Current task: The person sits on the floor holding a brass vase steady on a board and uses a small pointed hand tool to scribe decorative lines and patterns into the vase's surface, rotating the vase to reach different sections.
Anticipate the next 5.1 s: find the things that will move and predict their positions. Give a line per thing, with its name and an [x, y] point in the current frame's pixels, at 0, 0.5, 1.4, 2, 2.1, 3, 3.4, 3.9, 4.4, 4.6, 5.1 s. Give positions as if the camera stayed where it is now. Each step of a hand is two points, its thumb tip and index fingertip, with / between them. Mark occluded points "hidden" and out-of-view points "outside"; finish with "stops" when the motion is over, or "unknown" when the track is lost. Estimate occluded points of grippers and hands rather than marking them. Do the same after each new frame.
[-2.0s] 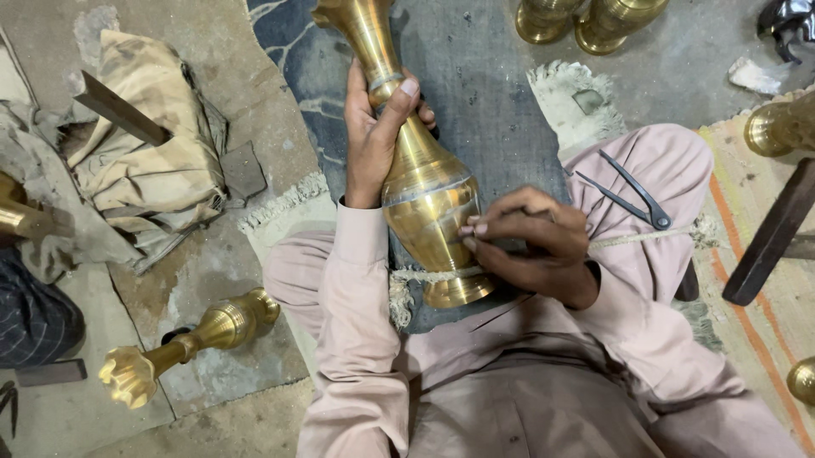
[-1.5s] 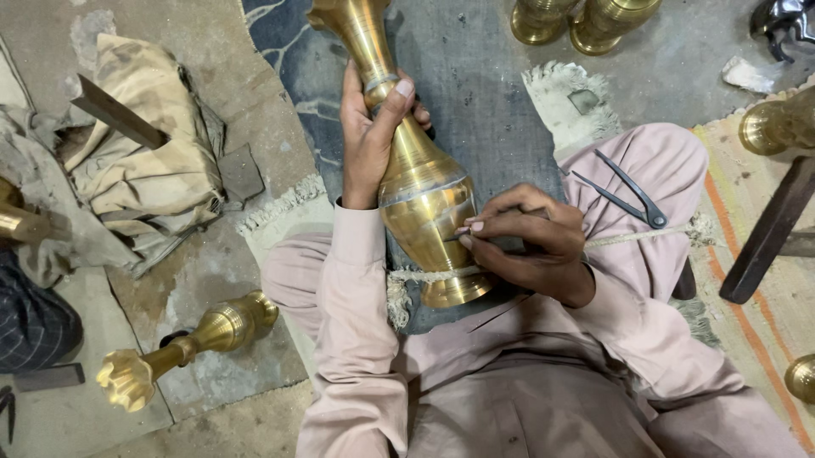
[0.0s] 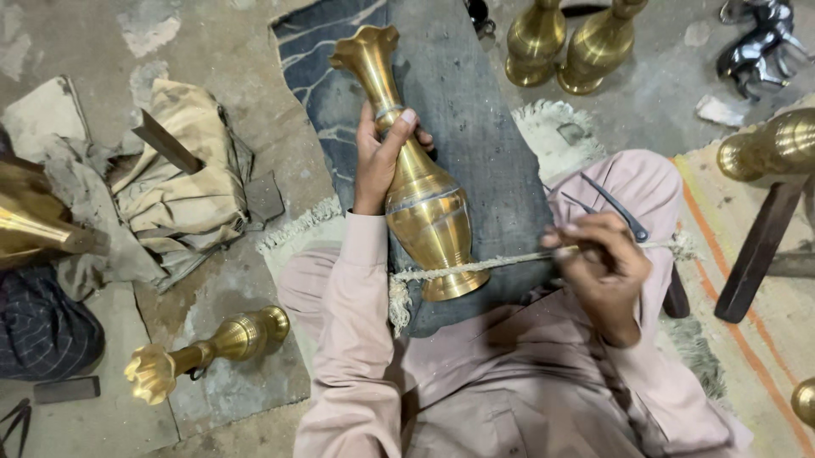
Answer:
brass vase with grey seam band: [415, 181] [422, 202] [455, 241] [439, 191] [421, 204] [400, 162] [396, 154] [395, 156] stops
small pointed scribing tool: [569, 248] [643, 304] [767, 439] [541, 319] [517, 306] [496, 233] [486, 199] [436, 157] [427, 157] stops
left hand: [409, 115]/[400, 95] [430, 154]/[403, 111] [543, 265]/[583, 269] [462, 245]/[489, 234] [468, 218]/[495, 208] [352, 56]/[358, 49] [346, 53]/[354, 47] [347, 59]/[350, 48] [345, 65]/[349, 50] [344, 65]/[349, 48] [343, 71]/[354, 73]
right hand: [564, 249]/[566, 233] [625, 308]/[629, 291] [732, 426]/[762, 412] [520, 321]/[513, 302] [509, 310]/[498, 291] [461, 286]/[442, 251] [482, 212]/[462, 176] [437, 170]/[442, 147] [425, 167]/[429, 147] stops

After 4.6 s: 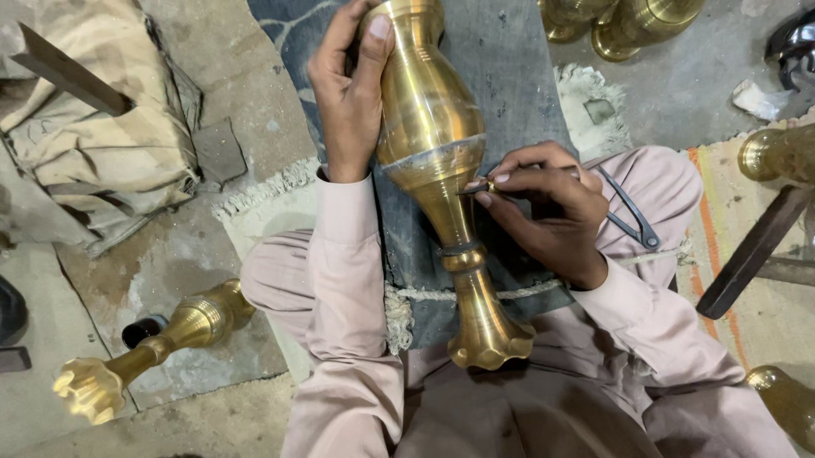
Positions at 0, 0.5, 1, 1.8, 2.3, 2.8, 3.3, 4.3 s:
left hand: [380, 30]/outside [377, 38]/[388, 38] [378, 43]/[389, 43] [376, 42]/[387, 41] [378, 40]/[389, 33] stops

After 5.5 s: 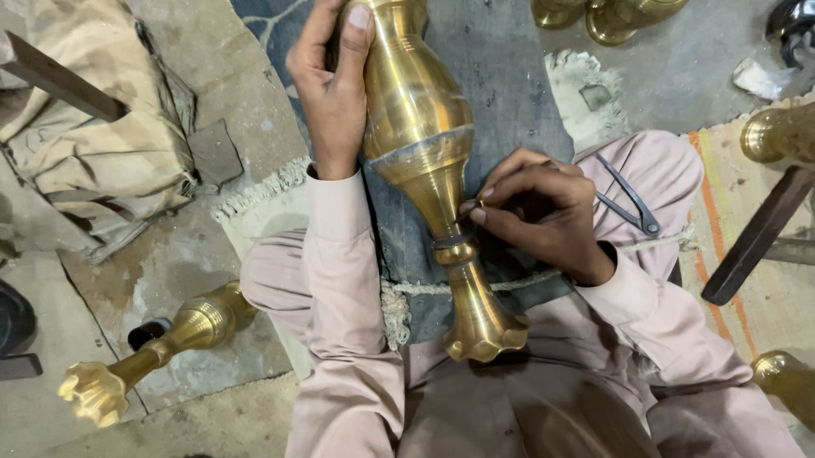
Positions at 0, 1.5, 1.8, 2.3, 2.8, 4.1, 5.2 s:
small pointed scribing tool: [480, 204] [477, 171] [472, 166] [471, 168] [471, 162] [481, 165] [469, 160]
left hand: [360, 19]/outside [383, 2]/[388, 1] outside [375, 2]/[385, 8] outside outside outside
right hand: [480, 212]/[486, 198] [473, 179]/[486, 164] [469, 174]/[483, 161] [467, 174]/[481, 162] [470, 169]/[481, 156] [478, 174]/[491, 153] [467, 170]/[476, 156]

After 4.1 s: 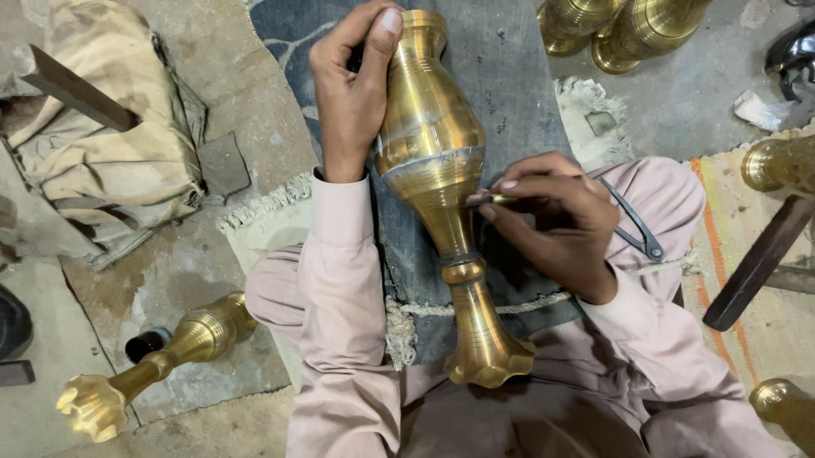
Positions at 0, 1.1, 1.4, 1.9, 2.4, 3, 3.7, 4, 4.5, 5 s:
small pointed scribing tool: [495, 198] [484, 193] [484, 192] [486, 196] [486, 200] [488, 227] [538, 198] [519, 198] [486, 200] [486, 199]
left hand: [392, 24]/[399, 6] [387, 28]/[394, 6] [388, 28]/[396, 7] [388, 27]/[395, 11] [388, 27]/[400, 13] [389, 25]/[396, 7] [400, 30]/[404, 22] [405, 27]/[407, 27] [397, 32]/[405, 27] [400, 34]/[406, 42]
right hand: [492, 206]/[506, 188] [481, 202]/[491, 190] [482, 200]/[492, 185] [482, 204]/[493, 193] [484, 209]/[493, 197] [485, 233]/[492, 221] [528, 210]/[543, 192] [506, 210]/[527, 173] [482, 206]/[496, 192] [480, 207]/[495, 195]

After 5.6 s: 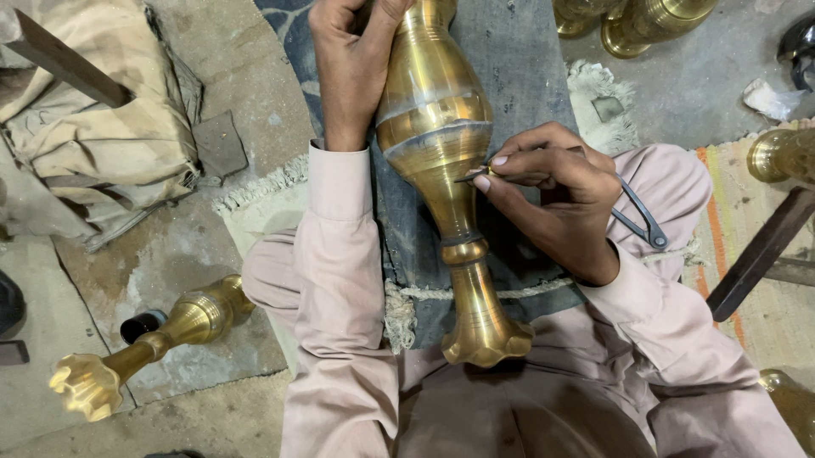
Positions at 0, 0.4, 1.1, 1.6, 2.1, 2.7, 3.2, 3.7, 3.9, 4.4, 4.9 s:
small pointed scribing tool: [490, 170] [491, 172] [490, 182] [499, 195] [539, 184] [494, 176] [491, 170] [489, 171] [488, 170] [488, 173] [487, 177]
left hand: outside/[411, 4] outside/[409, 2] outside/[411, 0] outside outside outside outside outside outside outside outside/[416, 2]
right hand: [485, 180]/[498, 167] [486, 181]/[501, 169] [486, 195]/[499, 181] [494, 205]/[502, 187] [528, 198]/[544, 180] [492, 182]/[506, 168] [486, 181]/[499, 167] stops

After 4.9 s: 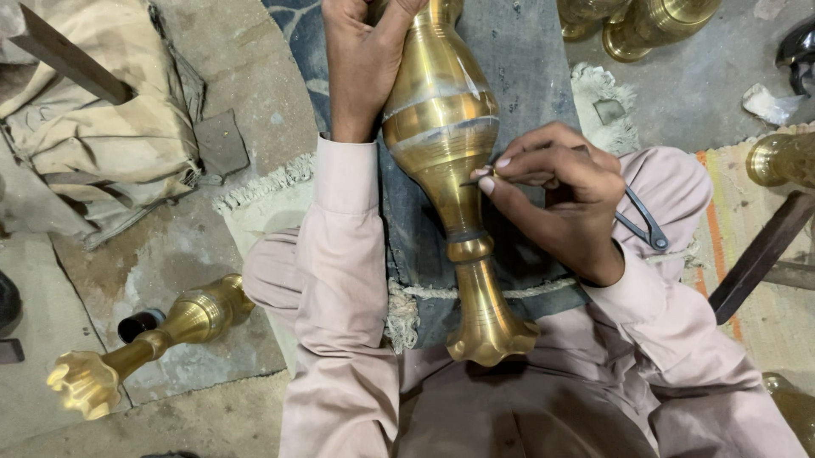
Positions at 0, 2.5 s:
small pointed scribing tool: [493, 172] [541, 179]
right hand: [490, 178]/[503, 165] [533, 190]/[550, 171]

